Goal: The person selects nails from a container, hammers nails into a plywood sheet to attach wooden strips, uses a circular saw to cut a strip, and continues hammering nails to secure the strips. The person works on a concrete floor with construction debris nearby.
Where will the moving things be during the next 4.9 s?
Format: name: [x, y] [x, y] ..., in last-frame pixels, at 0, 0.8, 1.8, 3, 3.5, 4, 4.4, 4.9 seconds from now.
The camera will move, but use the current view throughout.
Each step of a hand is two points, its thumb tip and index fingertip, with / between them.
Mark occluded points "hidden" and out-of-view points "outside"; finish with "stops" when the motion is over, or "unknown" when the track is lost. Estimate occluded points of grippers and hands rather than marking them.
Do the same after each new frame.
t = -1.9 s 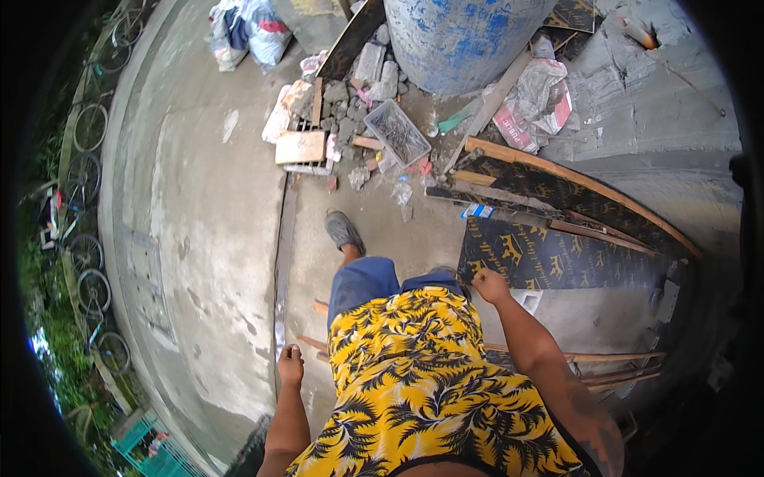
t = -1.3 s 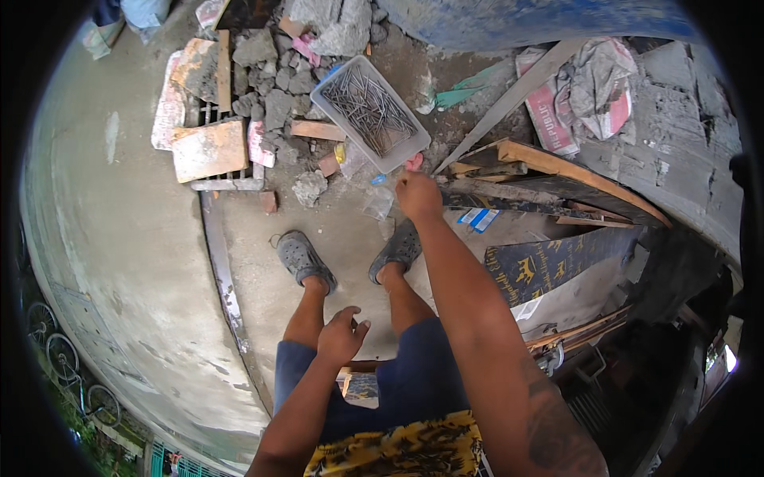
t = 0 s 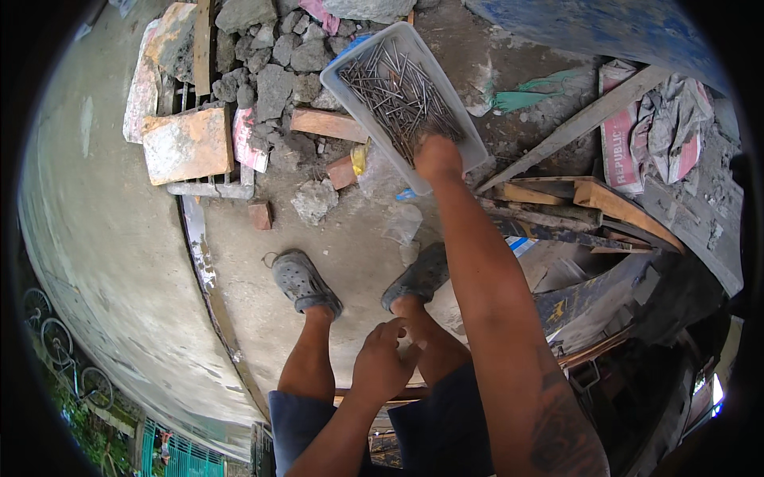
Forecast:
left hand: [422, 348]/[406, 325] [442, 341]/[422, 314] [394, 307]/[380, 287] [393, 315]/[403, 310] [400, 322]/[407, 315] [404, 325]/[411, 317] [388, 315]/[392, 303] [404, 304]/[396, 309]
right hand: [420, 148]/[424, 148] [430, 145]/[434, 145] [385, 261]/[384, 273] [448, 147]/[449, 145] [434, 142]/[437, 141] [427, 142]/[430, 143] [421, 157]/[428, 160] [428, 286]/[429, 281]

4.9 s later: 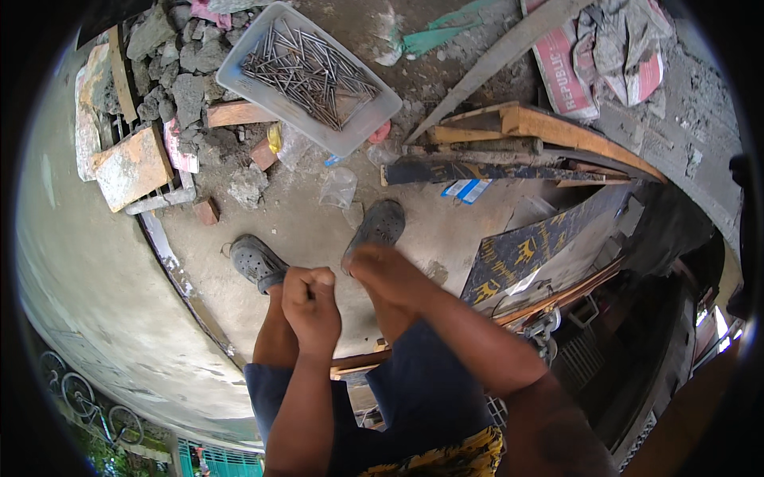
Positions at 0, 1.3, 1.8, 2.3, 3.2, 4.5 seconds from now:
claw hammer: hidden [327, 382] [318, 385] [400, 365] [425, 345] [413, 362]
small bunch of nails: hidden [298, 393] [394, 378] [444, 364] [485, 335] [522, 307]
left hand: [332, 273]/[326, 278] [317, 387]/[306, 376] [411, 388]/[409, 377] [441, 370]/[440, 362] [482, 340]/[482, 332] [522, 307]/[523, 305]
right hand: [358, 250]/[360, 245] [312, 390]/[301, 389] [306, 395]/[296, 392] [391, 377]/[383, 374] [413, 360]/[407, 359] [411, 382]/[408, 384]

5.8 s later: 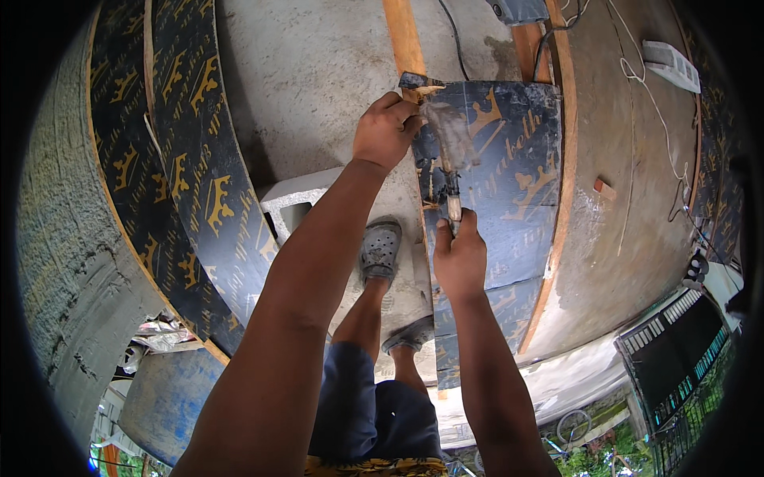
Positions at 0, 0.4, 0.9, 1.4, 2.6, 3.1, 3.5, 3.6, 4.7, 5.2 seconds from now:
claw hammer: [451, 181] [483, 186] [510, 215] [452, 198] [464, 376] [448, 414] [436, 400] stops
left hand: [426, 120]/[419, 115] [421, 136]/[401, 128] [420, 137]/[417, 141] [424, 137]/[419, 142] [339, 274]/[343, 259] [425, 380]/[423, 376] [447, 379]/[446, 374] [447, 375]/[446, 370] stops
right hand: [445, 224]/[458, 214] [455, 225]/[466, 217] [459, 225]/[466, 220] [439, 219]/[448, 212] [460, 394]/[465, 391] [439, 426]/[441, 425] [420, 406]/[420, 407] [419, 403]/[418, 403] [427, 406]/[433, 403] [424, 403]/[430, 402]

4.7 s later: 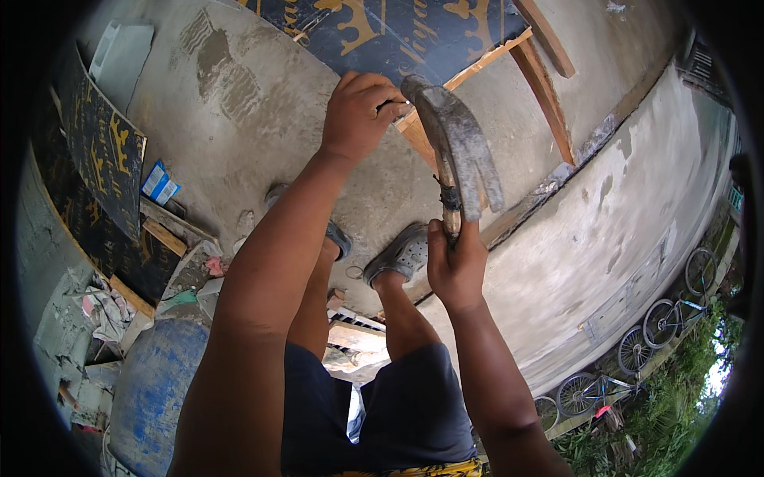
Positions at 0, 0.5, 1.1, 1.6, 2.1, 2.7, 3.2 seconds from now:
claw hammer: [450, 194] [456, 191] [458, 184] [435, 183] [488, 221] [443, 200] hidden
left hand: [400, 106]/[395, 98] [395, 106]/[395, 100] [368, 83]/[350, 81] [369, 77]/[376, 87] [374, 79]/[378, 89] [375, 80]/[377, 90] [304, 251]/[318, 252]
right hand: [433, 223]/[446, 211] [431, 229]/[444, 220] [437, 226]/[449, 209] [433, 218]/[440, 208] [442, 226]/[444, 221] [433, 239]/[440, 230] [314, 294]/[313, 263]

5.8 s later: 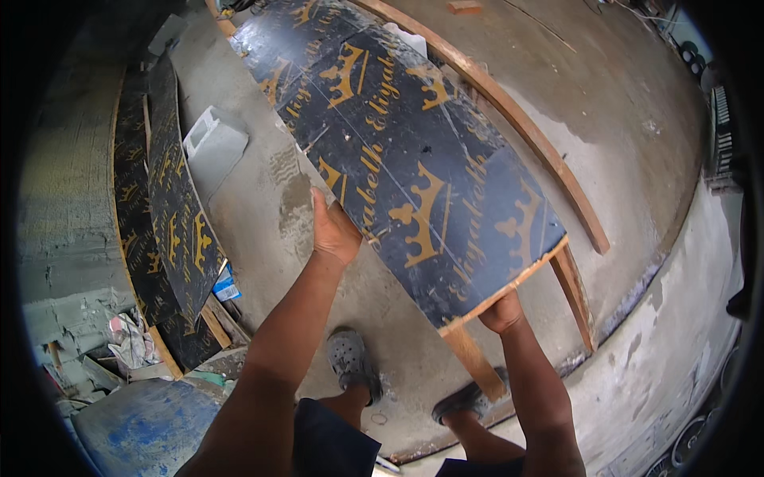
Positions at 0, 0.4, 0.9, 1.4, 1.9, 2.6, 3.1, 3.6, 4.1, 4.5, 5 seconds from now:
black plywood panel with gold crowns and wooden strips: [382, 137] [366, 116] [354, 111] [346, 97] [330, 92] [332, 95] [332, 94] [374, 127] [381, 135] [385, 141] [346, 98]
left hand: [313, 187]/[360, 181] [273, 213]/[307, 226] [287, 146]/[340, 145] [332, 155]/[349, 154] [336, 141]/[355, 147] [331, 149]/[345, 151] [296, 136]/[327, 136] [279, 128]/[301, 131] [275, 136]/[308, 132] [280, 132]/[315, 126] [286, 144]/[330, 126]
right hand: [495, 272]/[474, 268] [467, 221]/[448, 217] [497, 323]/[494, 324] [460, 365]/[452, 353] [404, 221]/[391, 215] [369, 156]/[355, 152] [360, 156]/[346, 155] [328, 186]/[317, 192] [311, 256]/[317, 250] [327, 263]/[335, 262] [332, 271]/[337, 260]

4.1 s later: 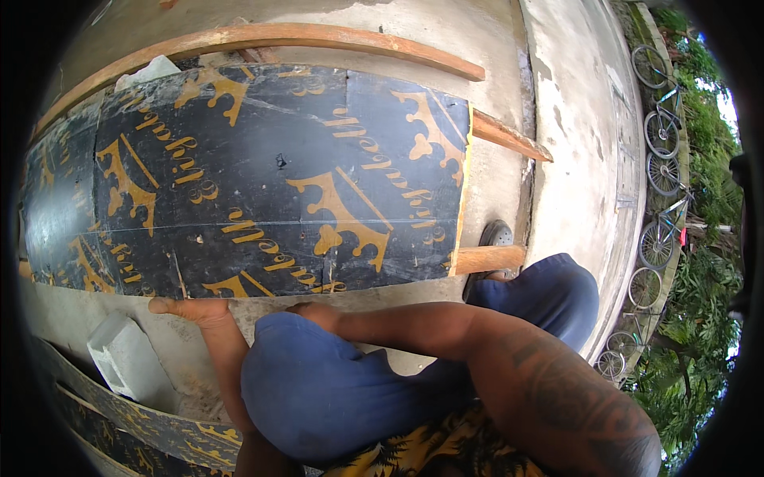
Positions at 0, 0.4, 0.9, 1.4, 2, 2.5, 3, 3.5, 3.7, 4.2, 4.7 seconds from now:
black plywood panel with gold crowns and wooden strips: [221, 185] [228, 185] [179, 185] [145, 180] [148, 189] [135, 189] [163, 169] [203, 183] [215, 180] [171, 184] [170, 184]
left hand: [153, 302]/[164, 255] [152, 293]/[162, 243] [166, 294]/[173, 230] [169, 290]/[182, 220] [170, 294]/[182, 220] [165, 300]/[170, 207] [169, 290]/[174, 225] [160, 310]/[164, 276] [171, 299]/[171, 264] [166, 290]/[171, 237] [165, 288]/[170, 233]
right hand: [289, 330]/[284, 318] [306, 320]/[305, 308] [322, 323]/[310, 310] [340, 292]/[328, 282] [321, 298]/[289, 290] [193, 242]/[163, 226] [195, 259]/[168, 230] [341, 187]/[312, 144] [379, 155]/[361, 115] [402, 107]/[390, 70] [398, 101]/[387, 65]

